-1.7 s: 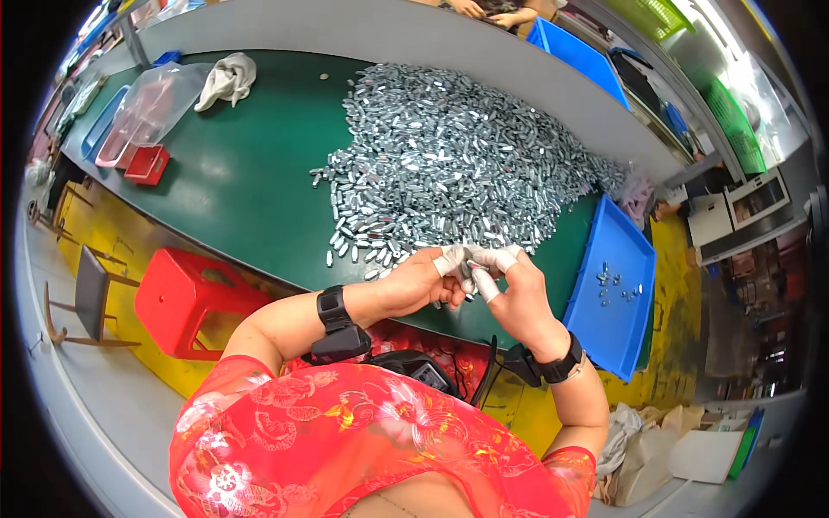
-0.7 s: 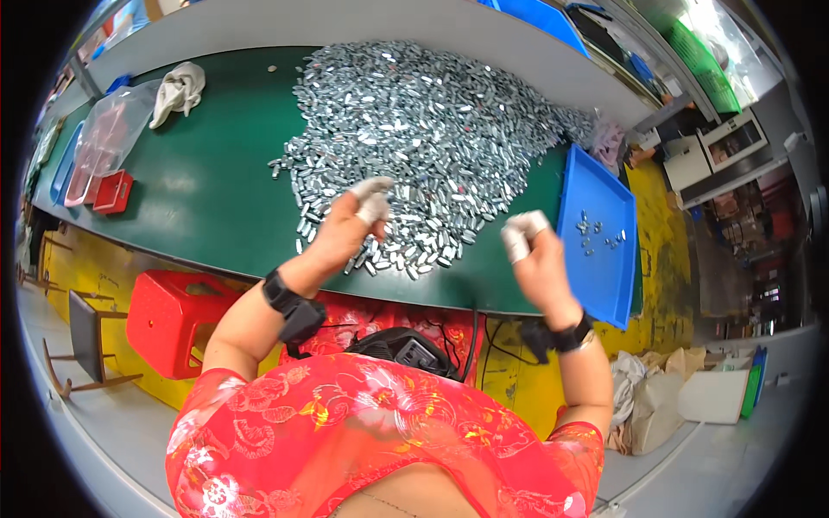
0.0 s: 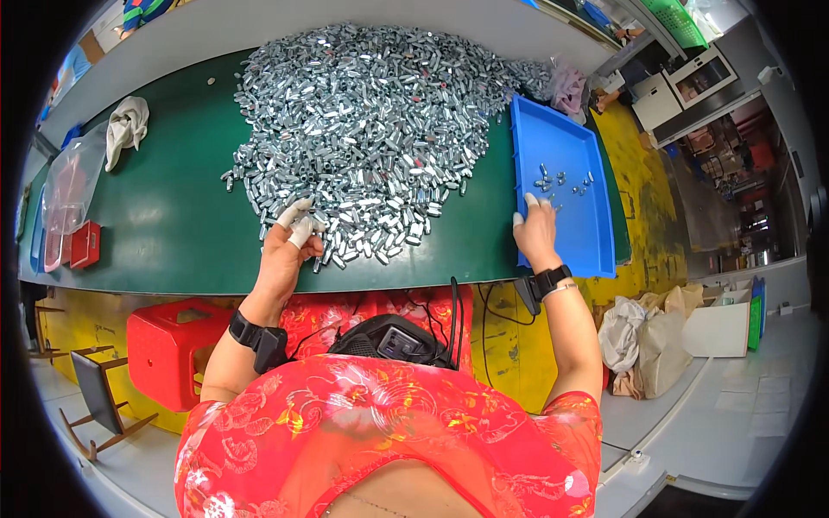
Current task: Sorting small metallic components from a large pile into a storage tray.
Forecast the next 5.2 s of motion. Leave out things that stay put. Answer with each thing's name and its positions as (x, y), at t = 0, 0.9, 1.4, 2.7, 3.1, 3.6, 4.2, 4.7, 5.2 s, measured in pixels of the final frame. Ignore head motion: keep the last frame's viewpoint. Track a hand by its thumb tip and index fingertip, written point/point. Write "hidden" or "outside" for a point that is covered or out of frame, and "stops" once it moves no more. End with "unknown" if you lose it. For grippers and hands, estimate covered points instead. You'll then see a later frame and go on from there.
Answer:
small grey metal ring gauge: (312, 224) (376, 212) (386, 225) (388, 221) (331, 212) (360, 224) (383, 219) (388, 235) (390, 232)
small silver metal pin: hidden (381, 210) (395, 220) (397, 221) hidden hidden hidden hidden hidden
small silver metal pin: hidden hidden hidden hidden hidden (430, 180) (390, 218) (401, 234) (398, 233)
left hand: (308, 219)/(313, 203) (366, 207)/(394, 199) (389, 240)/(393, 195) (388, 236)/(397, 197) (328, 204)/(331, 185) (352, 217)/(367, 206) (389, 235)/(393, 189) (390, 246)/(400, 203) (403, 252)/(401, 198)
right hand: (519, 212)/(528, 193) (390, 217)/(386, 205) (398, 214)/(399, 220) (405, 225)/(404, 230) (499, 197)/(500, 187) (435, 192)/(430, 179) (404, 223)/(398, 210) (405, 230)/(406, 228) (407, 230)/(407, 226)

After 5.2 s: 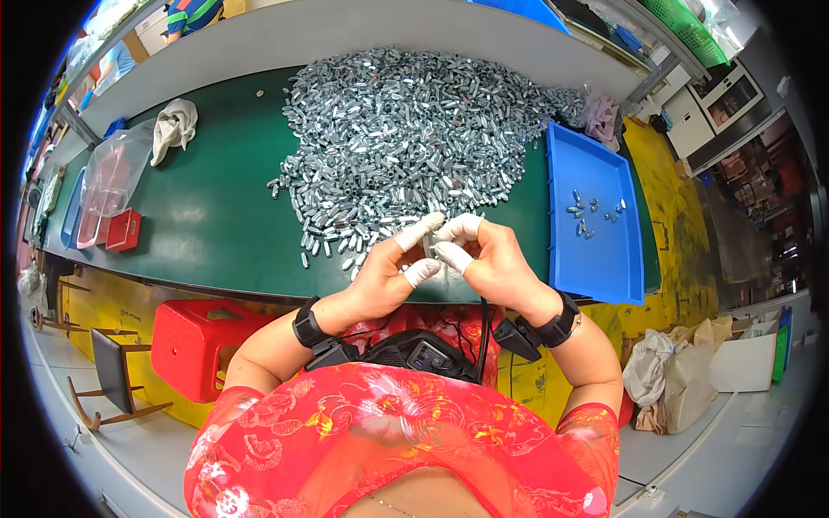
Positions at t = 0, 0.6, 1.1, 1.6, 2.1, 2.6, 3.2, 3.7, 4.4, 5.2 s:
small grey metal ring gauge: (427, 246) (424, 231) (407, 239) (411, 233) (413, 235) (387, 226) (391, 238) (420, 233) (422, 243) (432, 251)
small silver metal pin: (435, 243) (457, 237) (535, 188) (585, 156) stops
small silver metal pin: hidden hidden hidden (417, 228) (417, 234) (510, 237) (577, 240) stops
small silver metal pin: hidden hidden hidden hidden hidden hidden (468, 201) (429, 231) (431, 239) (439, 249)
left hand: (439, 265)/(440, 215) (422, 246)/(427, 209) (409, 250)/(414, 220) (399, 227)/(428, 230) (419, 253)/(423, 212) (385, 219)/(395, 208) (397, 240)/(401, 222) (409, 226)/(433, 239) (431, 260)/(434, 219) (434, 267)/(438, 224)
right hand: (444, 244)/(444, 241) (468, 238)/(465, 240) (489, 218)/(495, 212) (429, 233)/(425, 222) (429, 241)/(429, 234) (518, 232)/(521, 227) (471, 206)/(468, 197) (439, 236)/(436, 223) (439, 243)/(443, 235) (440, 240)/(445, 260)

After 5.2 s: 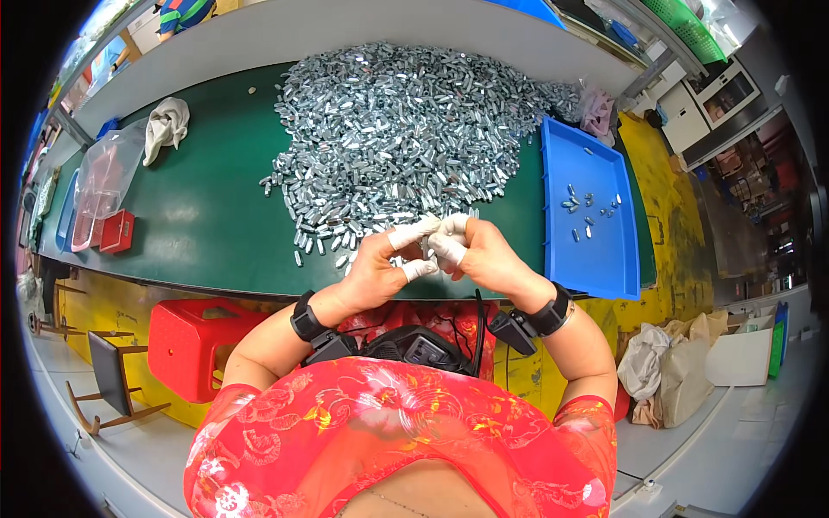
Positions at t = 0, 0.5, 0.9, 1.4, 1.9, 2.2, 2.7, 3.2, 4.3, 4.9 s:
small grey metal ring gauge: (426, 247) (377, 221) (390, 237) (418, 244) (409, 248) (414, 243) (418, 240) (422, 248) (403, 237) (424, 241)
small silver metal pin: hidden hidden (481, 215) (423, 242) (416, 248) (421, 243) (425, 241) (430, 245) hidden hidden
small silver metal pin: hidden hidden hidden hidden hidden hidden hidden hidden (450, 202) (429, 240)
left hand: (429, 264)/(432, 220) (379, 215)/(384, 201) (397, 243)/(402, 224) (409, 240)/(435, 239) (415, 256)/(425, 223) (417, 259)/(428, 216) (426, 261)/(431, 216) (430, 269)/(436, 221) (400, 238)/(408, 224) (429, 255)/(437, 217)
right hand: (434, 237)/(439, 257) (550, 211)/(556, 204) (482, 217)/(486, 210) (433, 243)/(427, 234) (427, 252)/(425, 241) (434, 247)/(431, 236) (434, 243)/(433, 236) (433, 245)/(432, 246) (460, 212)/(456, 199) (437, 246)/(437, 237)

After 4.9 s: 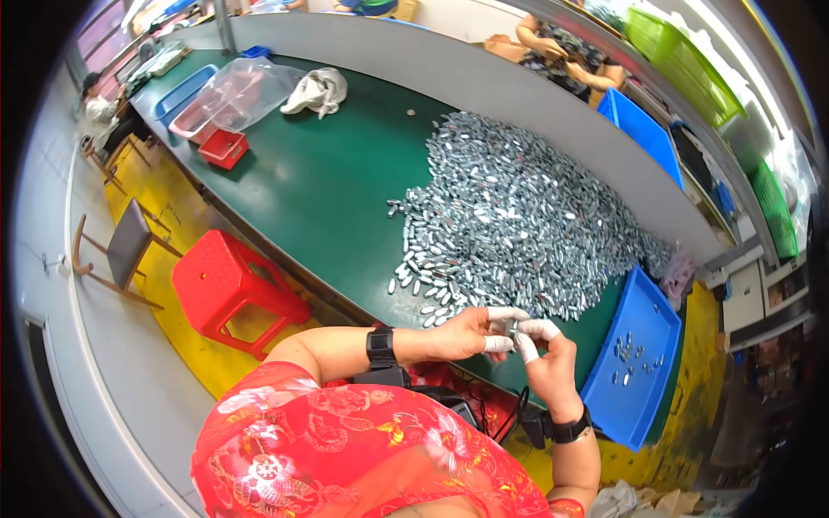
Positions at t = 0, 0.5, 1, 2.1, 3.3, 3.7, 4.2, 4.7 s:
small grey metal ring gauge: (510, 329) (514, 332) (518, 334) (502, 329) (464, 301) (471, 308) (504, 310) (514, 319)
small silver metal pin: hidden hidden hidden hidden hidden (543, 330) (535, 300) (518, 323)
left hand: (511, 342)/(528, 314) (514, 349)/(532, 316) (508, 346)/(531, 311) (506, 349)/(526, 305) (470, 307)/(479, 291) (475, 321)/(485, 302) (503, 306)/(515, 305) (511, 312)/(527, 315)
right hand: (519, 338)/(522, 331) (522, 337)/(525, 334) (522, 328)/(521, 335) (517, 325)/(517, 332) (609, 365)/(618, 359) (540, 333)/(547, 328) (539, 311)/(541, 291) (523, 331)/(526, 315)

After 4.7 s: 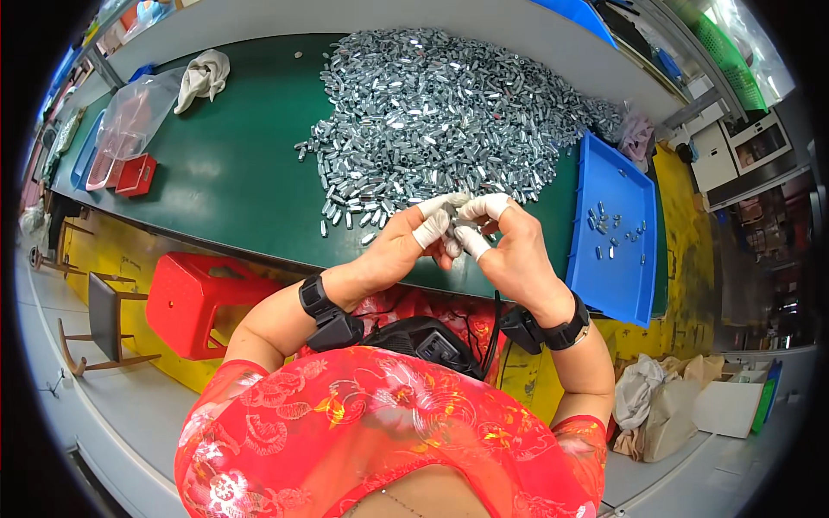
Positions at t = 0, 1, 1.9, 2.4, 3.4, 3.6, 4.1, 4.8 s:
small grey metal ring gauge: (455, 218) (452, 225) (438, 233) (436, 234) (416, 239) (418, 237) (417, 239) (403, 234)
small silver metal pin: (461, 220) (460, 227) (445, 233) (447, 232) (429, 242) (432, 241) (430, 242) (415, 236)
left hand: (445, 211)/(469, 209) (457, 247)/(468, 204) (444, 250)/(453, 200) (432, 253)/(445, 203) (419, 259)/(429, 217) (423, 257)/(429, 214) (423, 257)/(427, 215) (408, 251)/(412, 211)
right hand: (470, 228)/(466, 209) (472, 230)/(471, 220) (455, 226)/(452, 223) (452, 235)/(449, 236) (440, 345)/(437, 324) (440, 346)/(437, 325) (439, 345)/(436, 324) (490, 349)/(488, 338)

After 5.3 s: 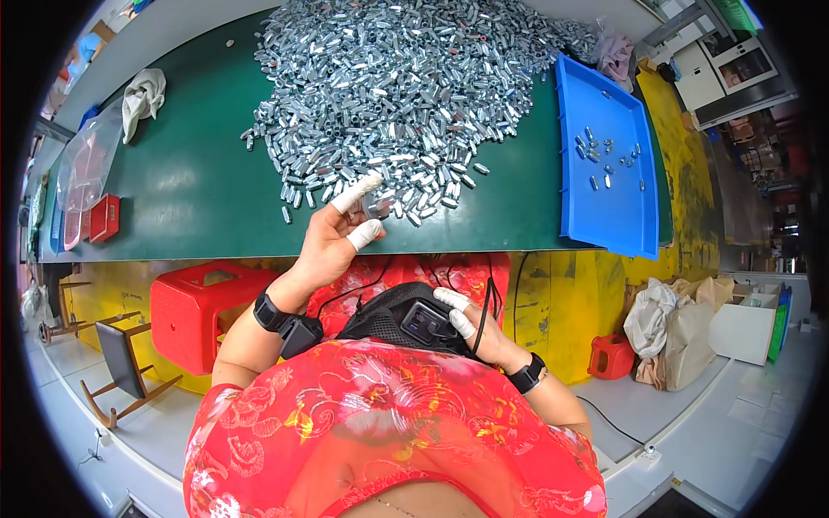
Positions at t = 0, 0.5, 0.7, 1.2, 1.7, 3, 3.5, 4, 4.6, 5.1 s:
small grey metal ring gauge: (369, 206) (373, 206) (374, 206) (377, 207) (375, 202) (413, 205) (398, 194) (423, 192) (427, 203) (416, 193)
small silver metal pin: (383, 205) (387, 205) (389, 205) (389, 205) (388, 199) (466, 210) hidden hidden hidden hidden
small silver metal pin: hidden hidden hidden hidden hidden hidden (481, 165) (431, 190) (434, 198) (425, 194)
left hand: (378, 224)/(376, 178) (380, 226)/(380, 179) (384, 224)/(382, 178) (383, 223)/(384, 178) (384, 219)/(387, 169) (406, 204)/(427, 199) (397, 203)/(406, 183) (414, 189)/(446, 185) (429, 224)/(444, 169) (428, 225)/(435, 170)

